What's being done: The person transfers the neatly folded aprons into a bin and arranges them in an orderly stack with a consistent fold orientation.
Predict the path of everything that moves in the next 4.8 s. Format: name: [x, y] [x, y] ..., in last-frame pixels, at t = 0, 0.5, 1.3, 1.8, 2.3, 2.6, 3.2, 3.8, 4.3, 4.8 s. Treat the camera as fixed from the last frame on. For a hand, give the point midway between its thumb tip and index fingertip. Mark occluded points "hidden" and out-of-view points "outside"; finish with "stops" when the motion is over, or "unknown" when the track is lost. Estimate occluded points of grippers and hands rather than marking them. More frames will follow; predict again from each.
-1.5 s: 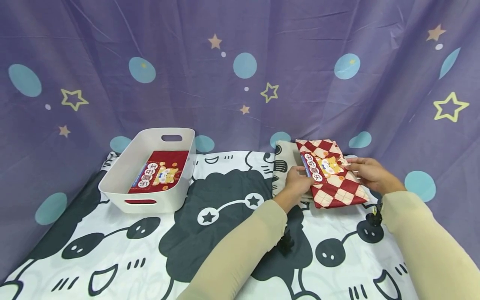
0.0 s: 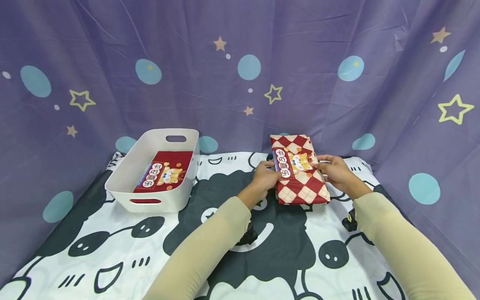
red argyle folded apron: [299, 167] [290, 169] [275, 169] [268, 170] [259, 172] [256, 172] [251, 163] [244, 155] [233, 148] [221, 146]
left hand: [272, 170] [264, 172] [250, 171] [241, 173] [232, 175] [229, 174] [224, 166] [216, 156] [204, 149] [191, 147]
right hand: [309, 162] [301, 163] [288, 164] [281, 165] [272, 167] [269, 166] [265, 156] [259, 147] [248, 140] [236, 138]

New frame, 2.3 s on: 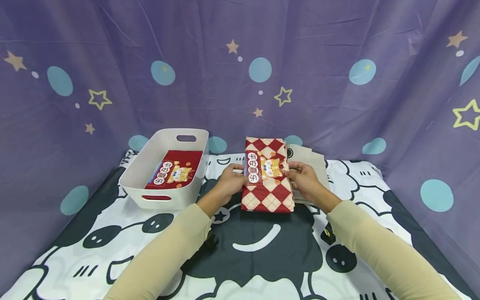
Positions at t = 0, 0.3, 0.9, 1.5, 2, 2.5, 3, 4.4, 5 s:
red argyle folded apron: [267, 173] [263, 173] [259, 165] [251, 157] [241, 150] [228, 147] [217, 144] [193, 148] [182, 146]
left hand: [241, 175] [237, 174] [233, 166] [225, 156] [214, 149] [201, 147] [191, 144] [170, 147] [159, 144]
right hand: [280, 168] [278, 168] [274, 158] [267, 149] [257, 141] [245, 138] [235, 136] [211, 138] [202, 139]

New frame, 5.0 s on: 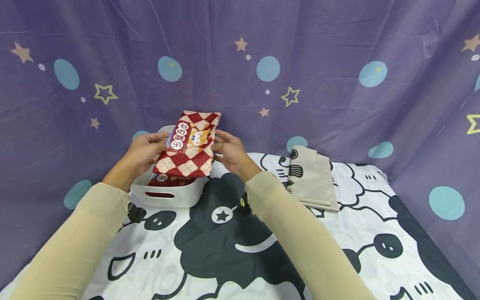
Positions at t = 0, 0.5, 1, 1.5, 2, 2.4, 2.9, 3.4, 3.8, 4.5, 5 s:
red argyle folded apron: [191, 144] [183, 146] [178, 150] [178, 157] [181, 166] stops
left hand: [164, 140] [158, 142] [155, 145] [153, 149] [158, 150] [167, 149] [183, 147] [200, 146] [211, 148] [231, 157] [247, 165]
right hand: [207, 137] [201, 142] [194, 147] [197, 147] [202, 145] [206, 143] [219, 142] [233, 141] [244, 142] [272, 145] [294, 152]

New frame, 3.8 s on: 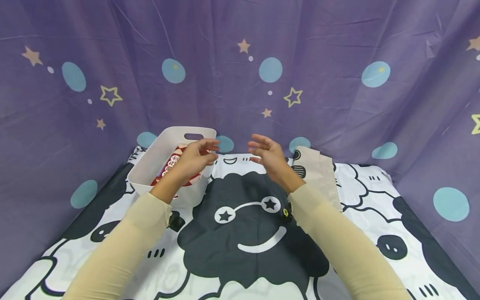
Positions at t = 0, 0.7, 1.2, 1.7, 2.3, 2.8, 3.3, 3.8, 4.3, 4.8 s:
left hand: [213, 149] [234, 157] [249, 166] [263, 174] [272, 180] [281, 181] [287, 181] [288, 183] [289, 184] [287, 181]
right hand: [246, 143] [275, 146] [297, 152] [317, 157] [333, 166] [333, 175] [328, 179] [326, 182] [324, 180] [322, 175]

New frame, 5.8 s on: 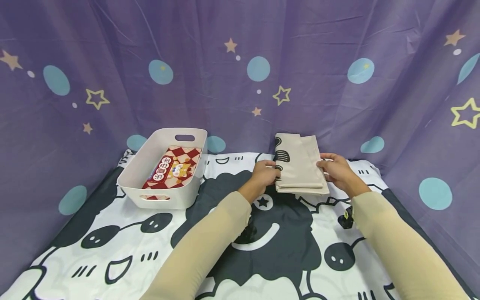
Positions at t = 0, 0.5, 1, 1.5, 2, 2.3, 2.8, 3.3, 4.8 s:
beige folded apron with utensil print: [299, 163] [294, 161] [286, 160] [277, 161] [267, 161] [263, 160] [256, 154] [246, 146] [196, 143]
left hand: [273, 169] [268, 168] [260, 167] [251, 168] [241, 169] [236, 168] [229, 163] [218, 154] [166, 149]
right hand: [311, 160] [306, 157] [299, 156] [291, 156] [282, 157] [276, 155] [271, 147] [262, 139] [212, 137]

